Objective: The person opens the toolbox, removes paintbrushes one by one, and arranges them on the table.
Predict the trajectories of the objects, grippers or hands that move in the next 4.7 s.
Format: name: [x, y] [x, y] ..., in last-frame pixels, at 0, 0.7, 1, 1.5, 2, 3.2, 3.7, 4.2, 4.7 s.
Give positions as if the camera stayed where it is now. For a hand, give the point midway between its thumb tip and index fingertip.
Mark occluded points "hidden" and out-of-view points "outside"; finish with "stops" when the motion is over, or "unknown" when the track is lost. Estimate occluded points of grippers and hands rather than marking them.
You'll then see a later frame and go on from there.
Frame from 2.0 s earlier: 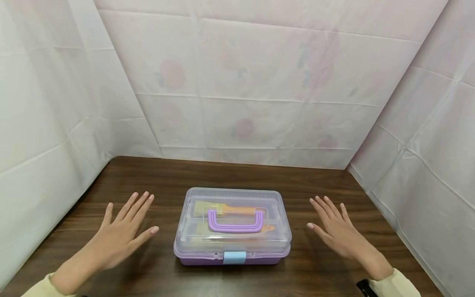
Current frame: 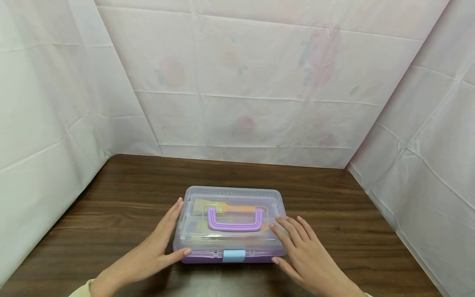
right hand: [266, 242] [249, 257] [241, 266] [233, 269] [229, 265] [222, 258] stops

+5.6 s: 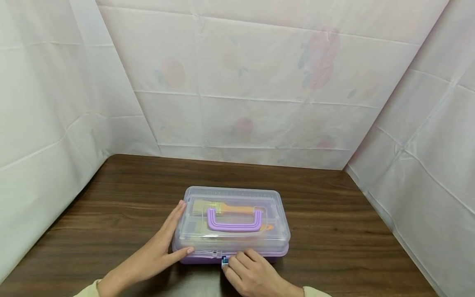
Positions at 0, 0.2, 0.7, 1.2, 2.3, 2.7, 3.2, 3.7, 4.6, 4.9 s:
right hand: [221, 270] [221, 271] [227, 274] [243, 256] [261, 232] [265, 229] [268, 230] stops

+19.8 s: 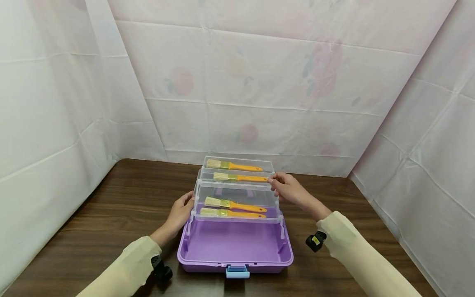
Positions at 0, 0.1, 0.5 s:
right hand: [262, 182] [258, 183] [244, 187]

